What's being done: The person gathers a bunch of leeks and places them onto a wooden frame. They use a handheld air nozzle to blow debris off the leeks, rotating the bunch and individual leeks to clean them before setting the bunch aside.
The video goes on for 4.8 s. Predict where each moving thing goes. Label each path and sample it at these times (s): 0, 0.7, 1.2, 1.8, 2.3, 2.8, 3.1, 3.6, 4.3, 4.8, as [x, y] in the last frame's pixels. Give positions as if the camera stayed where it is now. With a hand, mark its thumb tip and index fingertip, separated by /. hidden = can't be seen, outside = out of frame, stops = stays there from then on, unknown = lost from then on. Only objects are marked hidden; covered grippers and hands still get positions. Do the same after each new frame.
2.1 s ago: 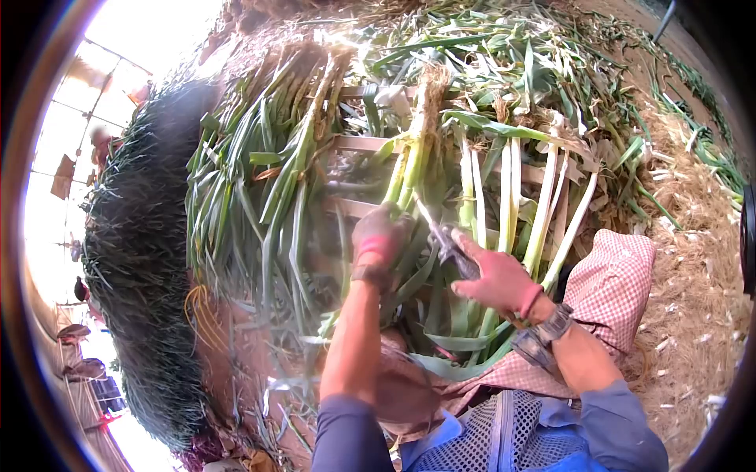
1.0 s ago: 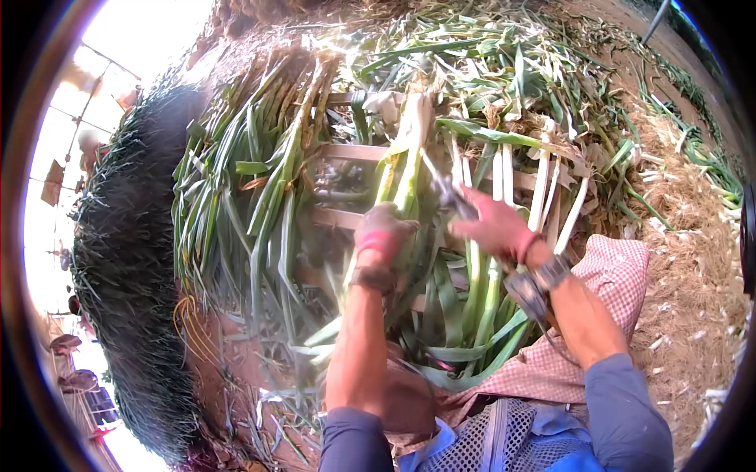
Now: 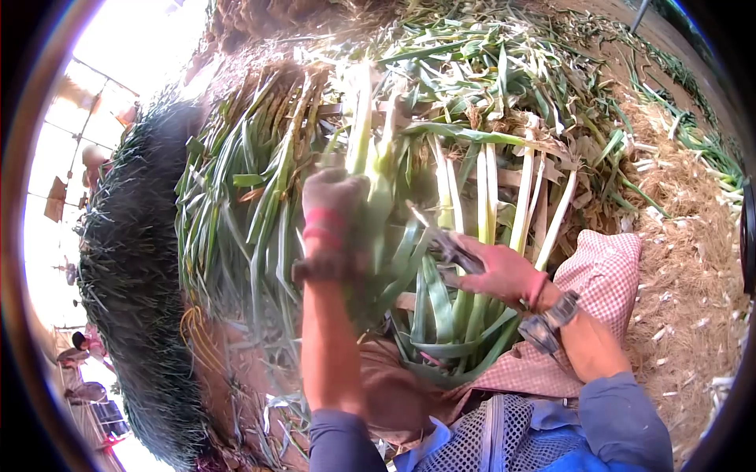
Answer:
handheld air nozzle: [446, 245] [475, 287] [482, 246] [414, 257] [396, 262] [406, 201] [400, 222] [405, 143] [434, 245] [400, 245]
small bunch of leeks: [361, 169] [413, 198] [465, 224] [423, 215] stops
leek with brownish skin: hidden [354, 208] [354, 208] [357, 215] [357, 213] [363, 209] [360, 212] [365, 208] [465, 290] [442, 304]
left hand: [362, 171]/[361, 175] [417, 201]/[408, 202] [457, 239]/[452, 236] [365, 215]/[359, 216] [357, 209]/[356, 219] [359, 205]/[360, 220] [356, 207]/[357, 221] [359, 208]/[362, 217] [451, 278]/[437, 269] [358, 214]/[352, 212]
right hand: [461, 279]/[458, 230] [496, 320]/[490, 264] [487, 282]/[489, 228] [429, 291]/[431, 241] [411, 288]/[408, 243] [413, 233]/[423, 193] [408, 251]/[414, 207] [402, 166]/[417, 135] [450, 273]/[446, 220] [417, 275]/[417, 231]

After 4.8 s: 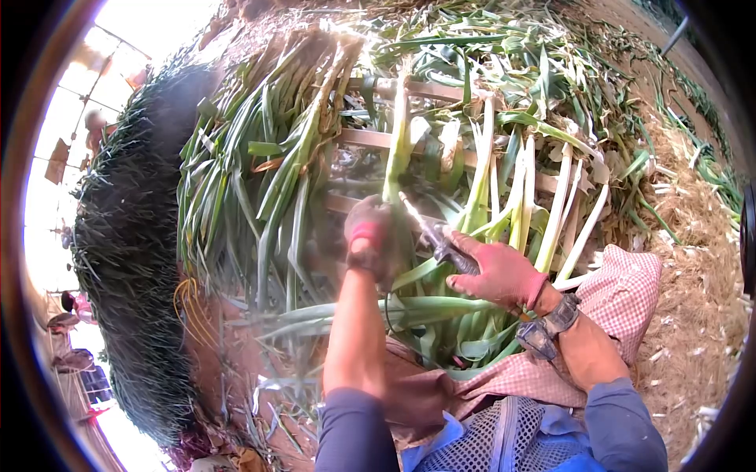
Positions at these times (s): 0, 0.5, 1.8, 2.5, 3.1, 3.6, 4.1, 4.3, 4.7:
handheld air nozzle: [439, 241] [446, 237] [474, 238] [443, 263] [409, 236] [386, 192] [377, 142] [388, 162] [440, 223]
single leek: [391, 198] [406, 197] [417, 204] [453, 218] stops
single leek: hidden hidden [302, 157] [298, 168] [357, 200] [359, 202] [363, 205] [363, 205] [384, 201]
left hand: [387, 199]/[379, 196] [419, 206]/[405, 205] [418, 217]/[410, 214] [308, 193]/[284, 171] [364, 211]/[350, 202] [371, 215]/[357, 212] [376, 221]/[371, 220] [375, 219]/[371, 219] [394, 214]/[390, 212]
right hand: [457, 276]/[457, 227] [454, 263]/[458, 216] [485, 280]/[488, 231] [463, 298]/[460, 249] [428, 267]/[429, 223] [396, 216]/[396, 178] [383, 163]/[387, 129] [395, 183]/[395, 150] [461, 272]/[456, 218]

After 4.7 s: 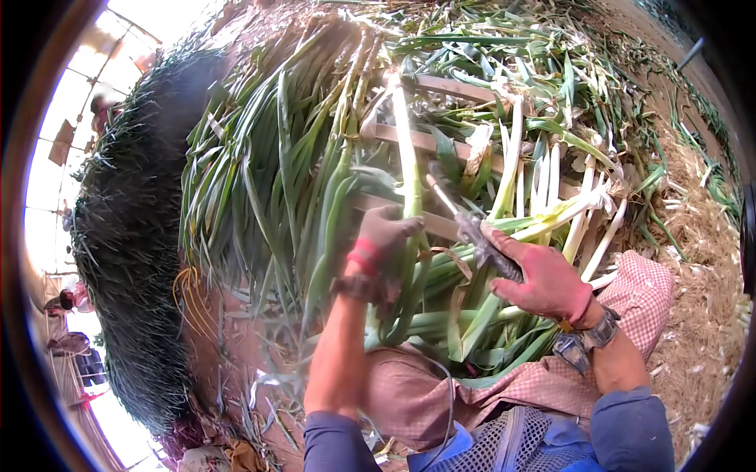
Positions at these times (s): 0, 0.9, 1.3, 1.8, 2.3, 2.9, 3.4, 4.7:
handheld air nozzle: [472, 231] [490, 232] [455, 237] [446, 190] [435, 111] [452, 196] [441, 213] [415, 122]
single leek: [413, 203] [515, 204] stops
pair of leeks: [343, 153] [335, 166] [399, 208] [397, 193] [397, 181] [405, 193] [403, 203] [397, 198]
left hand: [418, 216]/[414, 214] [355, 182]/[313, 163] [402, 246]/[385, 227] [402, 224]/[394, 198] [416, 211]/[402, 201] [416, 228]/[403, 220] [411, 237]/[401, 231] [412, 242]/[402, 231]
right hand: [493, 284]/[489, 227] [505, 275]/[506, 223] [474, 279]/[473, 226] [455, 227]/[458, 183] [440, 132]/[444, 98] [463, 226]/[463, 180] [451, 253]/[452, 209] [418, 139]/[422, 106]

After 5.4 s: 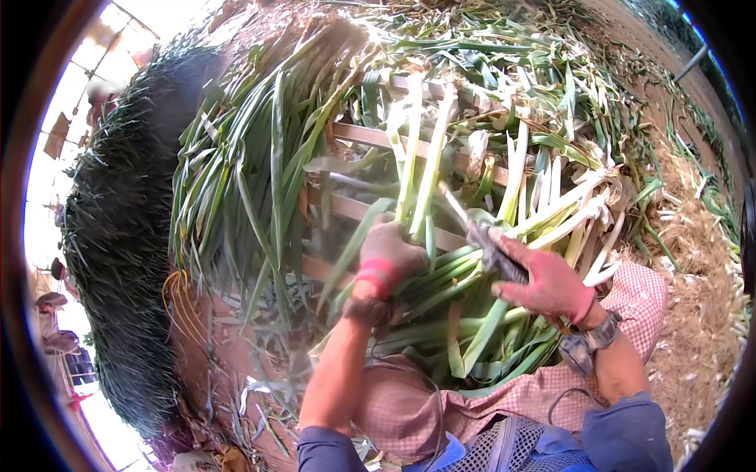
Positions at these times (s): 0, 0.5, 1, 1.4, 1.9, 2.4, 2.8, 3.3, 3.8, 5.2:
handheld air nozzle: [484, 242] [500, 269] [511, 226] [497, 247] [485, 257] [457, 248] [422, 199] [425, 175] [494, 225] [388, 124]
pair of leeks: [411, 215] [434, 233] [498, 248] [511, 211] [511, 211] [511, 211] [511, 211] hidden hidden hidden
large bunch of leeks: [278, 149] [278, 149] [278, 149] [274, 148] [333, 180] [344, 198] [332, 199] stops
single leek: hidden hidden hidden hidden hidden [391, 215] [384, 202] [388, 207] [453, 241] [438, 228]
left hand: [419, 250]/[404, 240] [438, 271]/[424, 260] [470, 313]/[462, 303] [305, 199]/[269, 190] [378, 255]/[371, 254] [388, 275]/[356, 274] [398, 226]/[370, 221] [402, 240]/[382, 234] [440, 242]/[430, 236] [378, 187]/[357, 182]
right hand: [497, 282]/[499, 224] [509, 311]/[511, 251] [515, 264]/[527, 217] [504, 287]/[510, 234] [496, 301]/[495, 244] [473, 296]/[469, 238] [430, 230]/[432, 186] [433, 204]/[434, 163] [501, 270]/[504, 215] [392, 143]/[398, 108]

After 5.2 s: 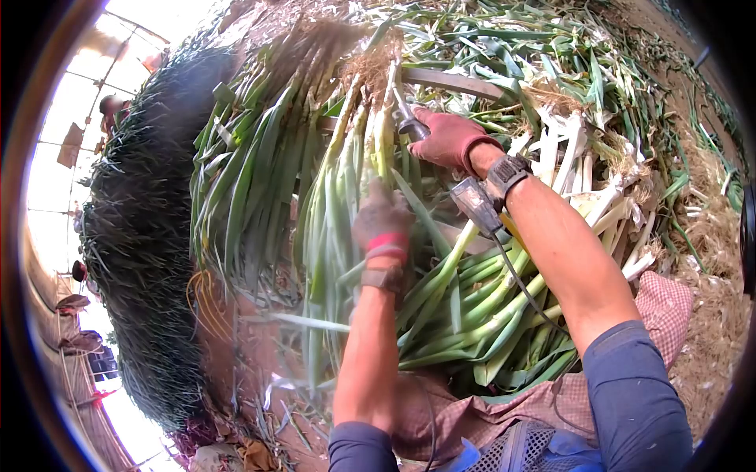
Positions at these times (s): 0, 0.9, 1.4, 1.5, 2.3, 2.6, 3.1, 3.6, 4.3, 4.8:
handheld air nozzle: [410, 123] [447, 217] [460, 227] [505, 213] [497, 228] [479, 266] [458, 165] [451, 163] [454, 213] [434, 235]
single leek: [383, 175] [394, 194] [470, 250] [514, 272] [482, 230] [482, 230] [482, 230] [482, 230] hidden hidden
thin leek: hidden [418, 184] [418, 184] [418, 184] [439, 209] [431, 227] [432, 223] [427, 225] [439, 241] [418, 235]
left hand: [402, 190]/[379, 185] [413, 211]/[391, 218] [481, 285]/[465, 283] [513, 312]/[498, 301] [440, 224]/[434, 207] [439, 257]/[421, 235] [439, 260]/[424, 235] [439, 261]/[425, 238] [453, 283]/[447, 257] [391, 244]/[361, 236]
right hand: [415, 144]/[420, 104] [461, 249]/[456, 194] [484, 264]/[480, 204] [515, 250]/[513, 191] [510, 263]/[508, 203] [494, 295]/[490, 238] [463, 192]/[467, 148] [455, 184]/[459, 142] [475, 248]/[467, 201] [446, 275]/[444, 215]

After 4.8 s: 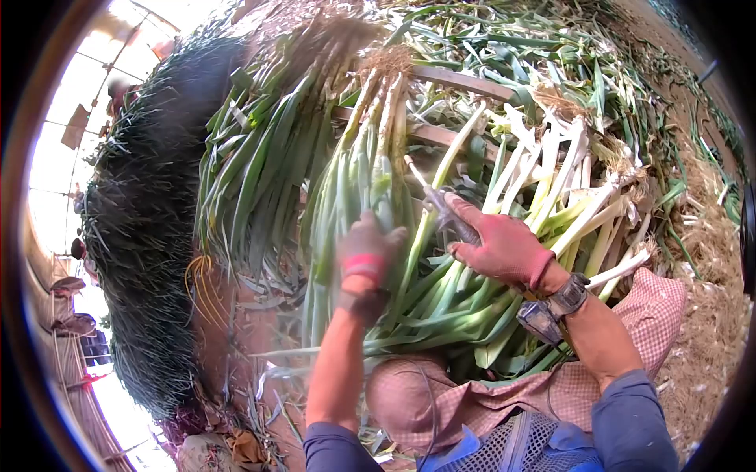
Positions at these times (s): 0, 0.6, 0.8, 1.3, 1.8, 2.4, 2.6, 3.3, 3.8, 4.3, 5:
handheld air nozzle: [444, 214] [421, 238] [416, 223] [408, 138] [420, 154] [452, 188] [471, 234] [487, 230] [436, 237] [420, 173] [429, 191]
few thick leeks: [384, 195] [383, 207] [381, 206] [377, 182] [382, 174] [388, 185] [396, 177] [466, 202] [433, 194] stops
left hand: [401, 225]/[372, 217] [407, 233]/[396, 228] [410, 227]/[403, 222] [381, 188]/[378, 197] [396, 187]/[365, 180] [413, 203]/[391, 203] [411, 189]/[396, 194] [456, 213]/[457, 204] [377, 208]/[358, 193] [399, 194]/[391, 184] [402, 185]/[389, 188]
right hand: [455, 251]/[454, 197] [435, 262]/[431, 213] [430, 249]/[431, 205] [410, 156]/[416, 122] [425, 176]/[429, 141] [459, 219]/[463, 170] [491, 274]/[484, 217] [506, 271]/[504, 207] [451, 258]/[446, 209] [429, 198]/[433, 159] [440, 213]/[440, 178]

